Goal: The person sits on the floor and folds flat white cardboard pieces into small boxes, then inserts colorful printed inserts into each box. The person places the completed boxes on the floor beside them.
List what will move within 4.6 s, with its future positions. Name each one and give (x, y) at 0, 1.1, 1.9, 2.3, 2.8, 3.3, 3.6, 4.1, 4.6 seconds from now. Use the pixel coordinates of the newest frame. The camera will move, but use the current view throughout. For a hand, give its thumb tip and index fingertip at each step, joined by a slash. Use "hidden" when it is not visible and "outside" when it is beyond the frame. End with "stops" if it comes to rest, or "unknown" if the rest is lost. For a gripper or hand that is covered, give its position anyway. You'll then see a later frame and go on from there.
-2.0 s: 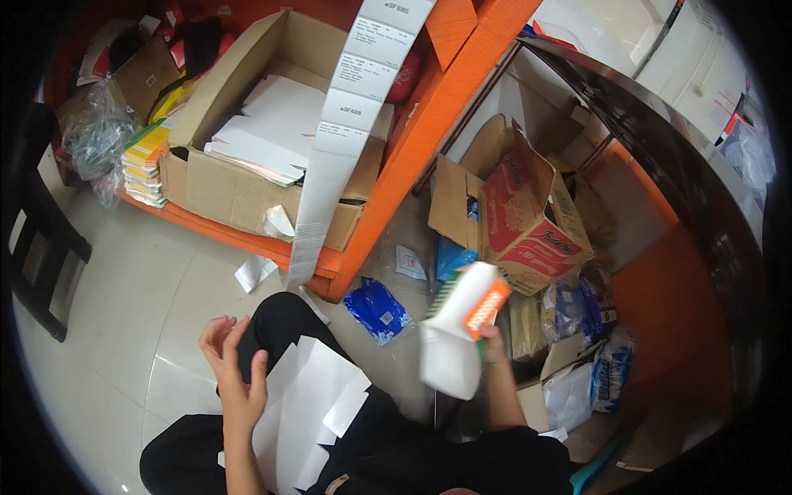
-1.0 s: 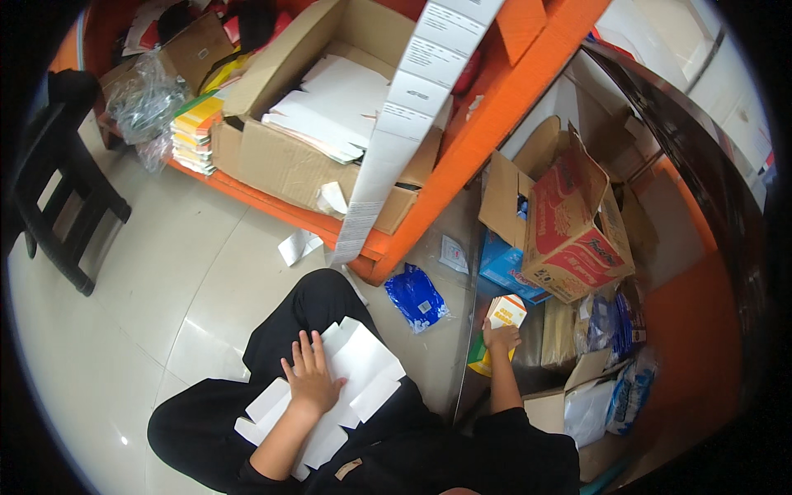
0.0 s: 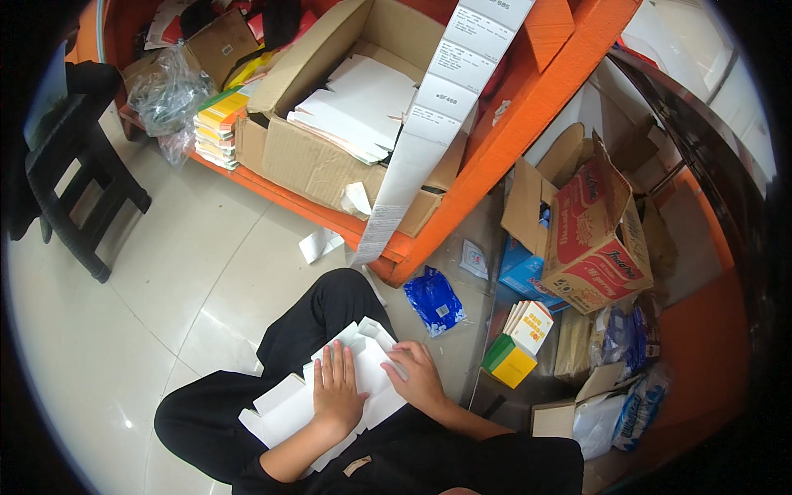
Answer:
white cardboard box blank with orange and green print: (328, 394) (323, 354) (182, 214) (179, 209) (269, 210) (274, 201) (295, 190) (245, 207) (278, 207)
left hand: (367, 396)/(345, 349) (268, 494)/(287, 469) (219, 307)/(225, 290) (246, 311)/(246, 313) (265, 314)/(263, 296) (267, 308)/(261, 291) (276, 308)/(273, 292) (250, 297)/(245, 293) (312, 329)/(267, 287)
right hand: (387, 364)/(392, 350) (423, 289)/(395, 285) (270, 342)/(276, 316) (279, 313)/(279, 309) (280, 311)/(282, 301) (283, 310)/(280, 301) (288, 305)/(285, 296) (309, 310)/(309, 287) (334, 280)/(334, 269)

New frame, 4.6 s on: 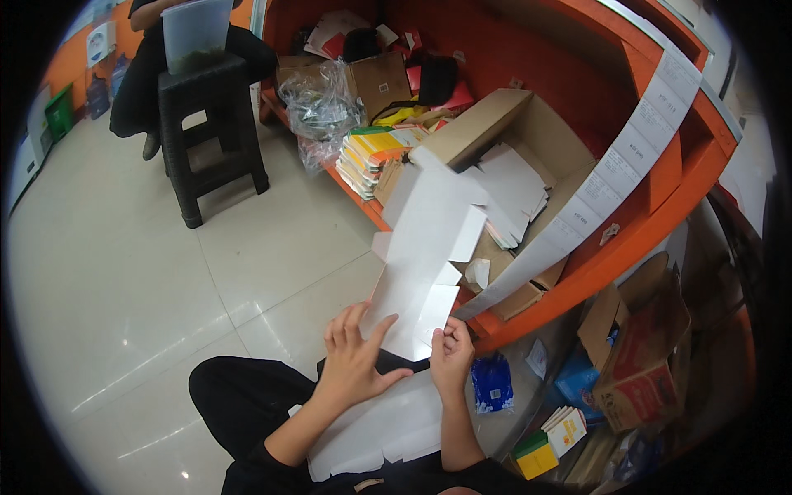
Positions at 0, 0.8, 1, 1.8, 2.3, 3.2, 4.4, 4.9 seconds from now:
white cardboard box blank with orange and green print: (423, 254) (406, 311) (401, 324) (413, 324) (414, 317) (401, 311) (406, 301) (397, 297)
left hand: (402, 363)/(385, 314) (417, 373)/(413, 371) (410, 372)/(406, 375) (414, 374)/(416, 376) (415, 368)/(418, 374) (419, 378)/(419, 374) (370, 338)/(371, 303) (352, 332)/(373, 311)
right hand: (434, 331)/(437, 322) (439, 360)/(443, 352) (432, 369)/(435, 364) (427, 375)/(432, 372) (426, 374)/(430, 374) (428, 378)/(430, 374) (420, 361)/(421, 356) (389, 299)/(388, 307)

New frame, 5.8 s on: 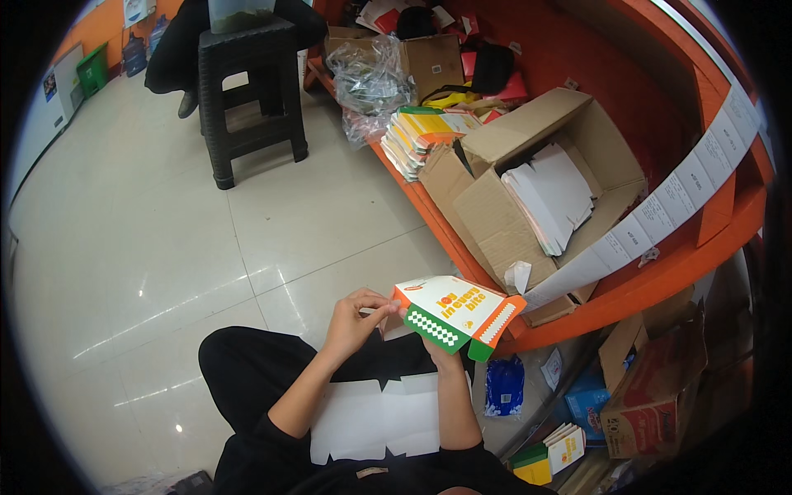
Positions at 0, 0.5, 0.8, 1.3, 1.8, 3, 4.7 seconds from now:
white cardboard box blank with orange and green print: (448, 316) (447, 329) (444, 333) (398, 280) (371, 310) (353, 300) (391, 340)
left hand: (394, 307)/(395, 306) (390, 320)/(392, 314) (393, 322)/(394, 315) (373, 299)/(365, 294) (391, 299)/(381, 293) (398, 320)/(393, 303) (395, 315)/(394, 312)
right hand: (406, 311)/(421, 291) (414, 318)/(428, 298) (417, 330)/(419, 308) (433, 317)/(458, 298) (400, 323)/(405, 301) (414, 322)/(416, 317) (426, 327)/(430, 323)

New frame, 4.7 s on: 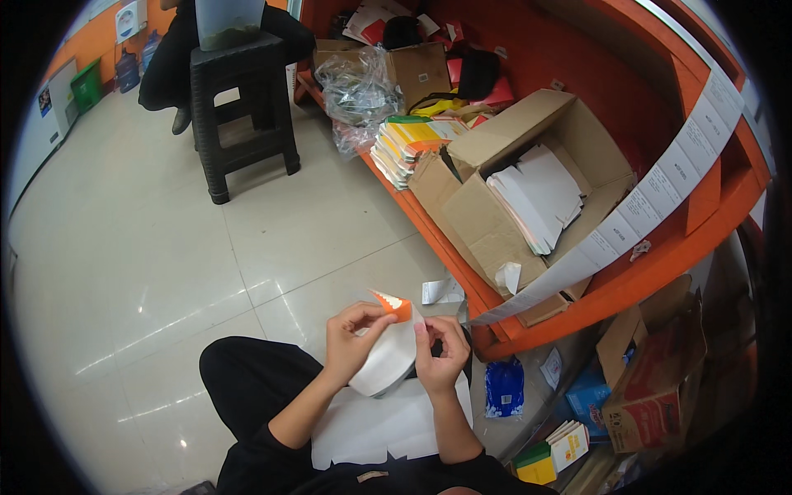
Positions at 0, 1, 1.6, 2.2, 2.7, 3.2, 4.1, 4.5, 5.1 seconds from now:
white cardboard box blank with orange and green print: (386, 340) (376, 326) (381, 326) (379, 331) (373, 337) (379, 318) (390, 364) (379, 366) (385, 361)
left hand: (389, 316)/(388, 313) (400, 326)/(401, 322) (401, 327)/(401, 322) (403, 337)/(406, 329) (401, 333)/(402, 319) (407, 337)/(409, 328) (388, 371)/(374, 283) (385, 337)/(390, 301) (383, 342)/(387, 319)
right hand: (419, 326)/(423, 322) (416, 327)/(419, 328) (412, 331)/(417, 331) (414, 341)/(419, 335) (419, 329)/(421, 325) (411, 340)/(417, 339) (436, 331)/(447, 327) (416, 337)/(423, 337) (416, 335)/(418, 329)

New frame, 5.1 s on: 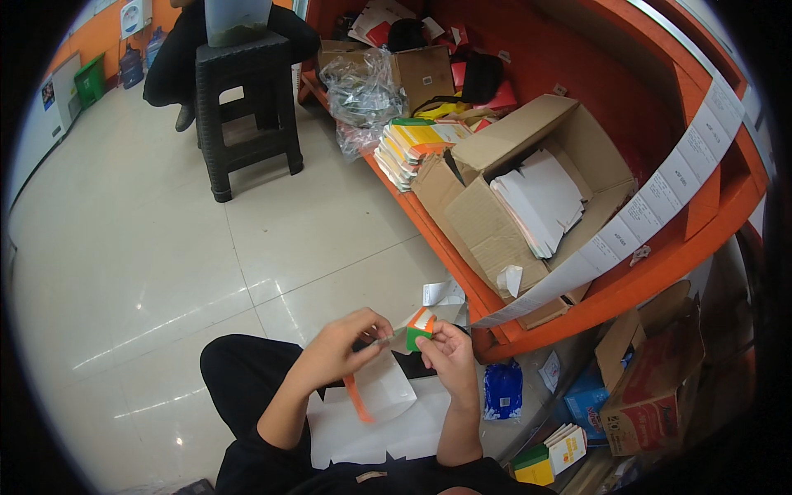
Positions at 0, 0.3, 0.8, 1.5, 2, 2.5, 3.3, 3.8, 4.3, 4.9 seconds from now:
white cardboard box blank with orange and green print: (386, 365) (383, 364) (417, 358) (420, 370) (422, 368) (431, 365) (397, 377) (384, 382) (402, 388) (391, 394)
left hand: (384, 346)/(389, 323) (389, 326)/(391, 319) (396, 334)/(402, 324) (399, 357)/(404, 347) (397, 367)/(401, 357) (405, 366)/(404, 350) (391, 323)/(399, 325) (383, 324)/(378, 350) (412, 357)/(413, 332) (393, 334)/(385, 358)
right hand: (417, 339)/(418, 334) (416, 328)/(423, 328) (410, 336)/(413, 329) (413, 352)/(418, 336) (414, 358)/(417, 344) (418, 357)/(418, 344) (456, 333)/(451, 319) (435, 337)/(433, 348) (430, 332)/(438, 308) (436, 335)/(429, 347)

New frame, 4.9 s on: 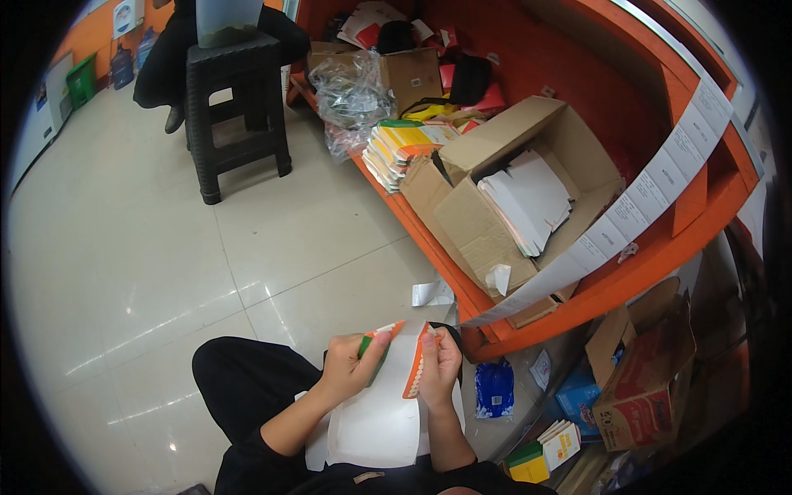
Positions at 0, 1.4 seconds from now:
white cardboard box blank with orange and green print: (384, 394) (405, 342)
left hand: (384, 334)/(376, 358) (402, 361)/(409, 315)
right hand: (427, 334)/(421, 346) (432, 342)/(455, 317)

